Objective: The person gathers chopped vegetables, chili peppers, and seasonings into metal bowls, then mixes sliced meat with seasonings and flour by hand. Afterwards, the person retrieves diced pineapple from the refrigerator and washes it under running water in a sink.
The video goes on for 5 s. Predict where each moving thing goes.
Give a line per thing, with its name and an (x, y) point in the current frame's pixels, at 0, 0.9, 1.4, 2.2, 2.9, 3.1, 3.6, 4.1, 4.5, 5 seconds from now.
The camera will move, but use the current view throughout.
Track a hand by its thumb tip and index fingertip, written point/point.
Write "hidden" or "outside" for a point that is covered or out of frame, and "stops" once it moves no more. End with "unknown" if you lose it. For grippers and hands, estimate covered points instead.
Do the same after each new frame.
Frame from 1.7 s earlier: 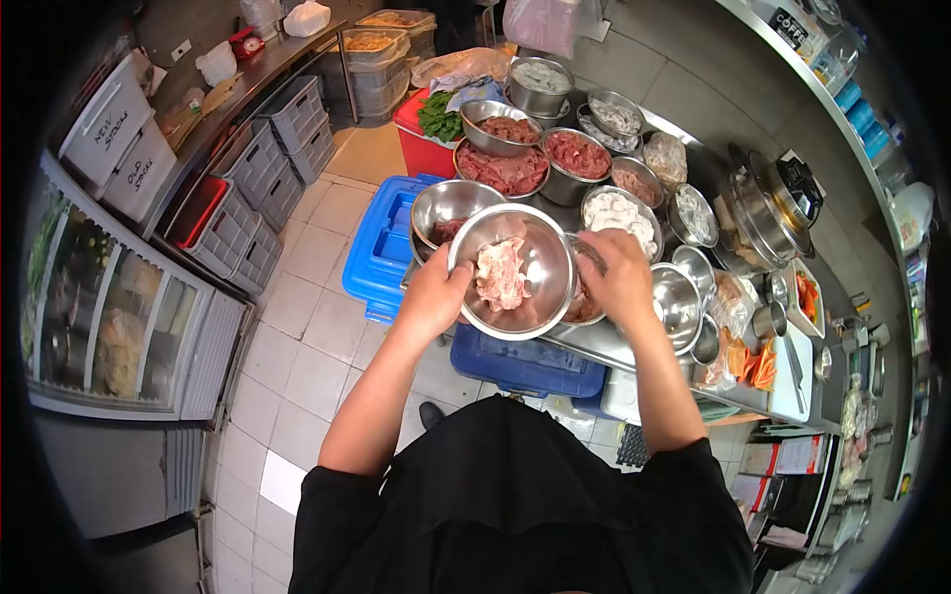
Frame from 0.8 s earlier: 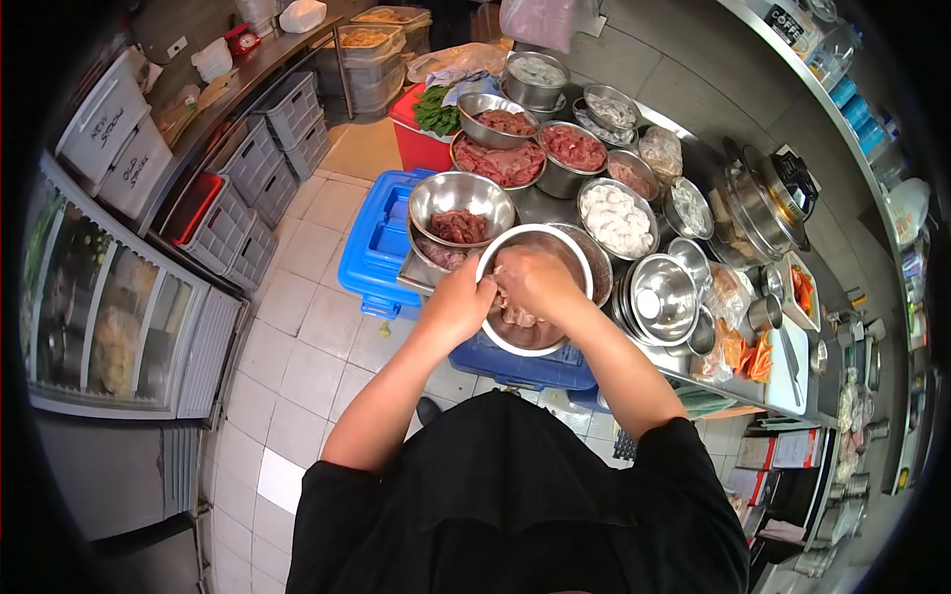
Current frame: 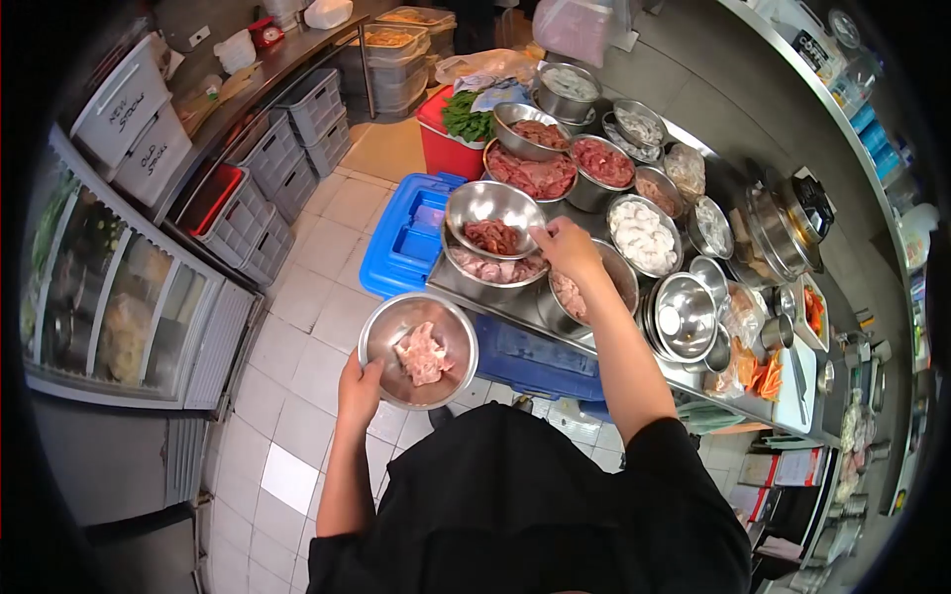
steel mixing bowl: (418, 350) (308, 457) (249, 564) outside hidden hidden hidden hidden hidden hidden
pale pink sliced meat: (422, 353) (315, 455) (255, 560) outside hidden hidden hidden hidden hidden hidden
steel mixing bowl: (495, 220) (395, 216) (248, 394) outside outside outside hidden hidden hidden hidden
dark red sliced meat: (492, 236) (372, 236) (252, 410) outside outside outside hidden hidden hidden hidden
left hand: (379, 362)/(379, 343) (293, 498)/(286, 493) outside outside unknown
right hand: (548, 236)/(553, 223) (421, 209)/(435, 209) (241, 398)/(247, 397) outside outside unknown

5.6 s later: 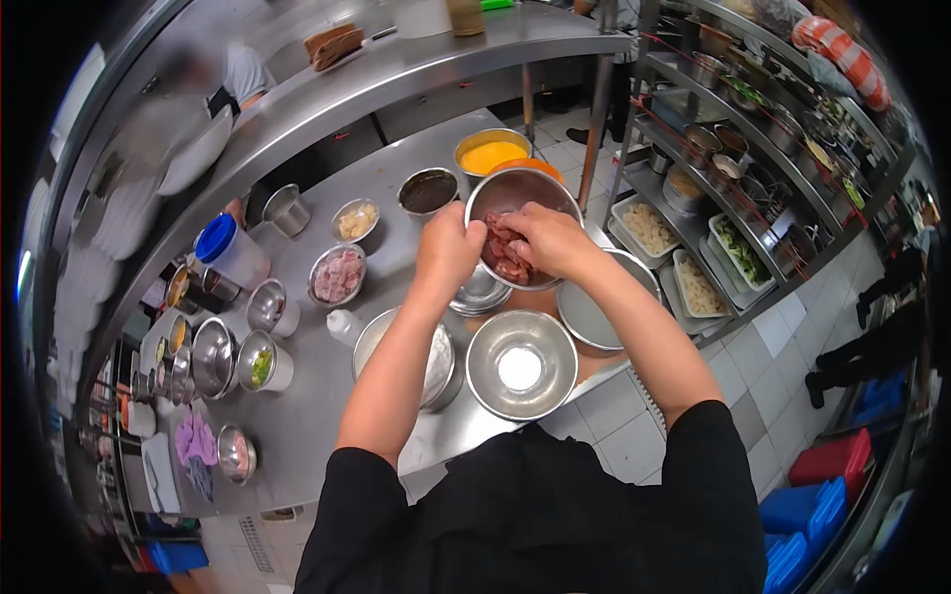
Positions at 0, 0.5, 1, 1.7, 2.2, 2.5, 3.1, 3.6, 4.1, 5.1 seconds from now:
steel mixing bowl: (523, 226) (516, 249) (511, 247) (512, 180) (512, 180) (511, 180) (302, 365) (327, 415) (320, 403) (323, 343)
dark red sliced meat: (508, 252) (502, 271) (510, 271) (514, 195) (514, 196) (513, 197) (318, 378) (334, 429) (335, 412) (331, 351)
small handful of red meat slices: hidden hidden (514, 234) (580, 373) (591, 391) (563, 377) (502, 388) (528, 390) stops
left hand: (473, 216)/(463, 221) (458, 247)/(451, 254) (462, 247)/(455, 260) (488, 185)/(485, 189) (484, 177)/(475, 195) (484, 187)/(482, 193) (264, 398)/(267, 403) (280, 436)/(282, 439) (271, 427)/(274, 431) (284, 372)/(291, 374)
right hand: (521, 235)/(513, 216) (511, 254)/(509, 243) (521, 224)/(511, 216) (603, 351)/(591, 346) (615, 372)/(604, 368) (580, 356)/(569, 353) (463, 392)/(450, 384) (358, 386)/(353, 380) (297, 419)/(285, 406) (280, 422)/(273, 413)

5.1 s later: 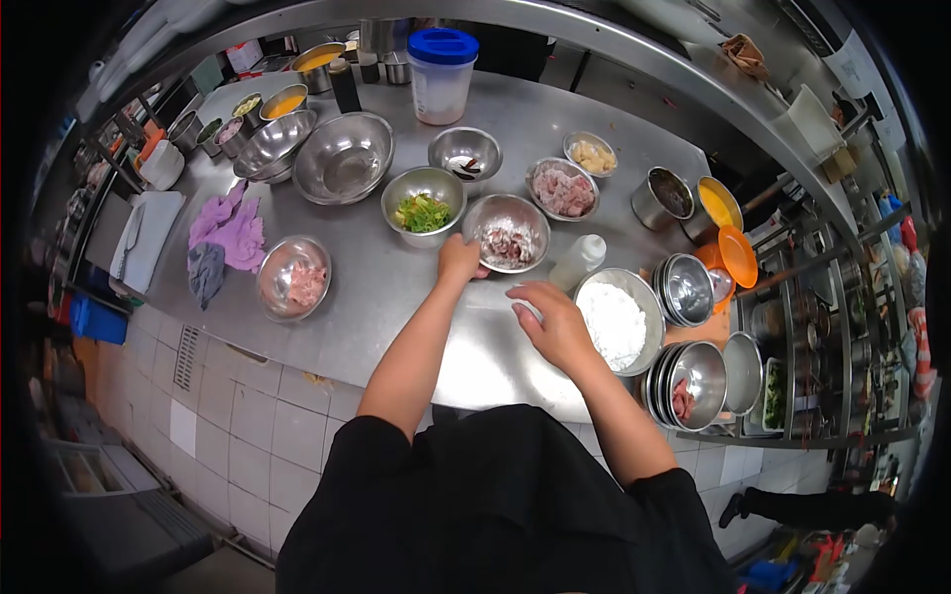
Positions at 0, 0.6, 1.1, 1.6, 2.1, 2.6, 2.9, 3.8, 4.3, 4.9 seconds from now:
steel mixing bowl: (294, 278) (294, 278) (295, 281) (591, 259) (748, 255) (746, 256) (746, 256) (487, 319) stops
pale pink sliced meat: (305, 284) (305, 284) (302, 284) (604, 261) (743, 260) (742, 261) (743, 263) (486, 317) stops
steel mixing bowl: (505, 233) (528, 143) stops
dark red sliced meat: (507, 247) (529, 152) stops
translucent squeeze bottle: (578, 261) (578, 261) (578, 261) (578, 261) (578, 261) (578, 261) (578, 261) (578, 261) (545, 231) (411, 286)
left hand: (474, 237)/(472, 243) (513, 184)/(509, 186) (277, 296)/(276, 296) (558, 245)/(559, 235) (749, 250)/(740, 255) (744, 248)/(736, 258) (744, 254)/(736, 258) (514, 276)/(491, 242) (549, 263)/(553, 208) (422, 302)/(448, 279)
right hand: (519, 307)/(514, 291) (585, 319)/(582, 304) (695, 333)/(693, 322) (745, 375)/(751, 365) (730, 376)/(726, 373) (733, 370)/(730, 368) (731, 369)/(730, 365) (740, 334)/(740, 324) (637, 327)/(635, 317) (627, 321)/(624, 312)

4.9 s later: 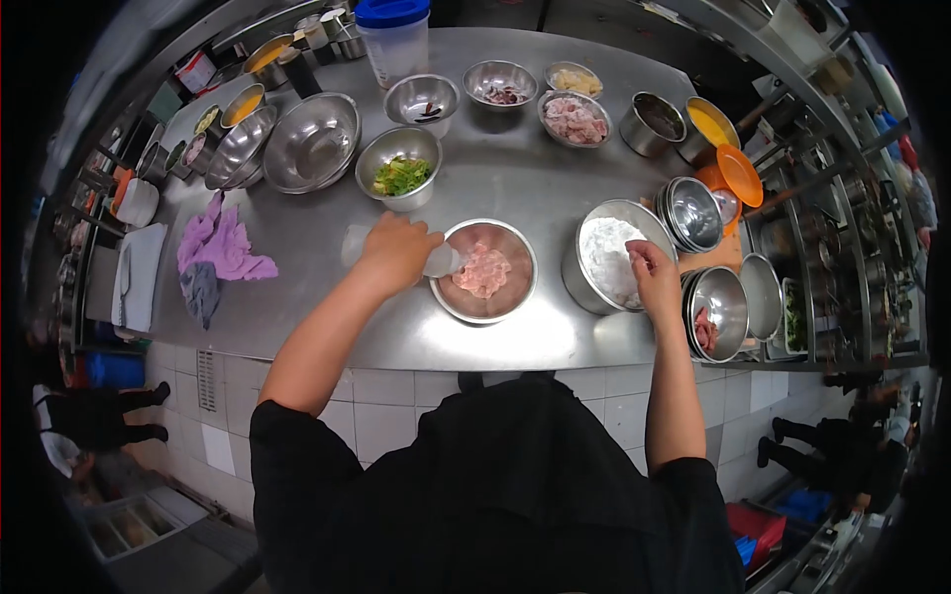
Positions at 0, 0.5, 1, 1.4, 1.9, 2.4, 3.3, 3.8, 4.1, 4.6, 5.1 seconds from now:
steel mixing bowl: (483, 270) (483, 270) (483, 270) (485, 271) (487, 270) (527, 245) (468, 233) (453, 261) stops
pale pink sliced meat: (481, 269) (481, 269) (481, 269) (467, 273) (471, 274) (493, 271) (621, 264) (618, 265) (624, 272) (620, 265) (618, 257)
translucent squeeze bottle: (401, 252) (474, 200) (593, 184) stops
left hand: (414, 267)/(437, 238) (475, 231)/(468, 174) (584, 202)/(581, 162) (441, 262)/(430, 268) (442, 269)/(441, 279) (476, 248)/(467, 247) (428, 248)/(425, 258) (411, 273)/(411, 292) (407, 275)/(404, 294) stops
right hand: (634, 252)/(630, 243) (653, 254)/(649, 245) (574, 271)/(567, 254) (482, 274)/(476, 254) (477, 277)/(473, 262) (497, 271)/(496, 250) (617, 251)/(621, 231) (609, 261)/(621, 233) (618, 252)/(626, 223) (616, 256)/(626, 240) (614, 261)/(618, 233)

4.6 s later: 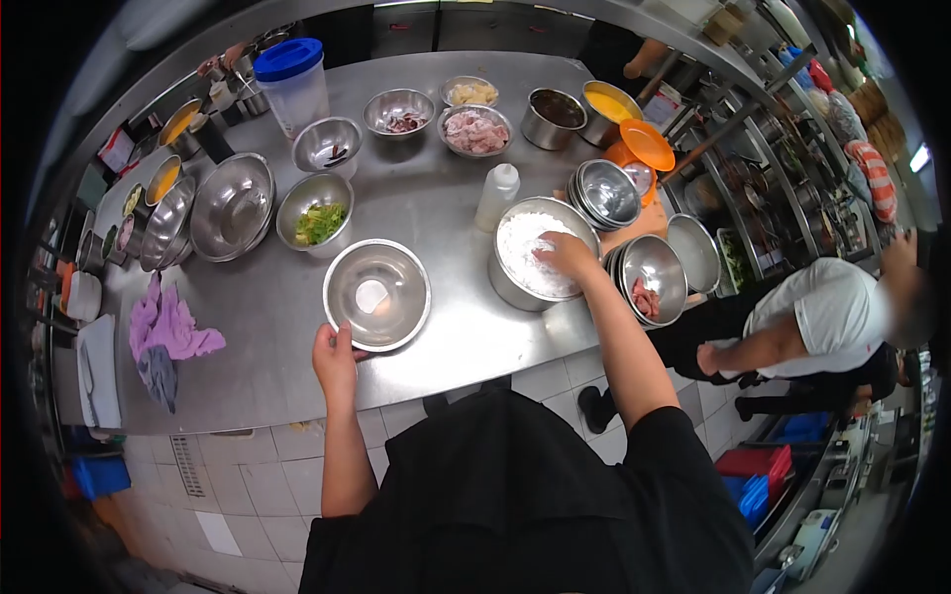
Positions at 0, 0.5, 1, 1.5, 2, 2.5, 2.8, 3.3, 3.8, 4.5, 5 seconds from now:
steel mixing bowl: (376, 296) (380, 294) (464, 254) (471, 233) (417, 245) (409, 248) (418, 255) (413, 248) (411, 245) (407, 264) (402, 219)
pale pink sliced meat: (544, 258) (540, 251) (562, 212) (446, 236) (400, 252) (390, 256) (406, 264) (398, 246) (394, 247) (397, 266) (400, 225)
left hand: (342, 317)/(344, 336) (345, 317)/(346, 338) (409, 251)/(407, 267) (422, 228)/(416, 249) (368, 250)/(369, 265) (359, 254)/(358, 269) (366, 254)/(361, 270) (364, 256)/(360, 271) (360, 256)/(360, 272) (361, 273)/(359, 286) (378, 231)/(382, 243)
right hand: (537, 251)/(544, 233) (537, 256)/(535, 229) (556, 230)/(560, 198) (442, 257)/(445, 211) (399, 268)/(399, 233) (385, 269)/(388, 235) (387, 254)/(393, 230) (386, 270)/(391, 240) (387, 268)/(391, 229) (392, 282)/(385, 256) (434, 253)/(437, 215)

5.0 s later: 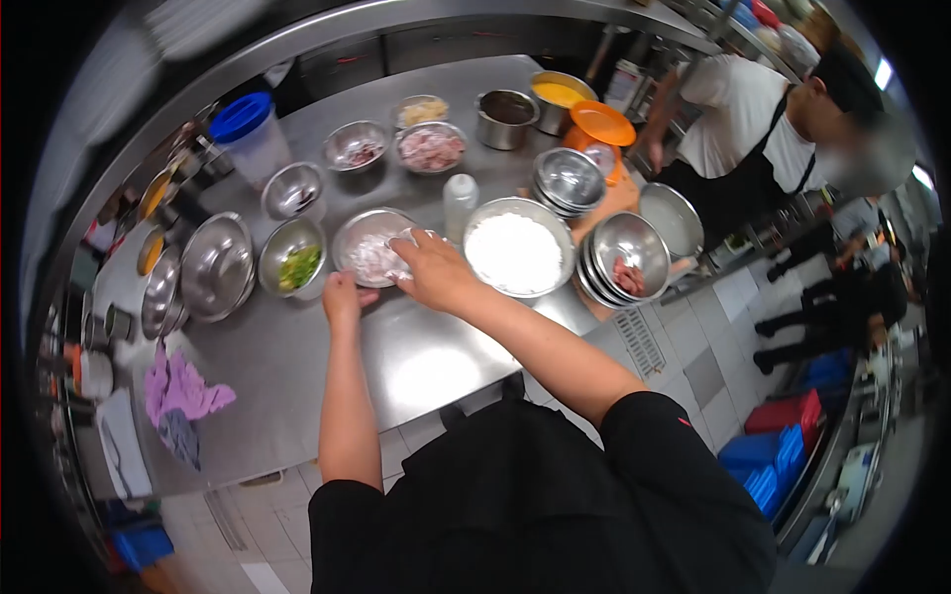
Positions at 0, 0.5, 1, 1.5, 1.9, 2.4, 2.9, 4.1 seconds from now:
steel mixing bowl: (376, 248) (377, 190) stops
pale pink sliced meat: (376, 254) (381, 196) (381, 196) (381, 196) (381, 196) (381, 196) (381, 196) hidden
small handful of red meat slices: (629, 278) (629, 278) (625, 271) (450, 259) (385, 332) (396, 327) (396, 327) hidden
shiny steel mixing bowl: (629, 257) (629, 257) (636, 256) (418, 264) (361, 340) stops
small steel bowl: (569, 178) (569, 178) (569, 178) (569, 178) (569, 178) (573, 177) (593, 171) (726, 107)
left hand: (353, 264)/(359, 274) (534, 231)/(524, 224) (616, 226)/(609, 218) (383, 291)/(382, 307) (344, 371)/(352, 381) (382, 430)/(390, 435) (488, 291)/(491, 298) (718, 93)/(716, 95)
right hand: (400, 275)/(397, 238) (661, 204)/(670, 192) (650, 225)/(648, 224) (648, 226)/(647, 224) (654, 192)/(654, 186) (600, 161)/(604, 148) (624, 167)/(628, 159) (760, 92)/(757, 90)

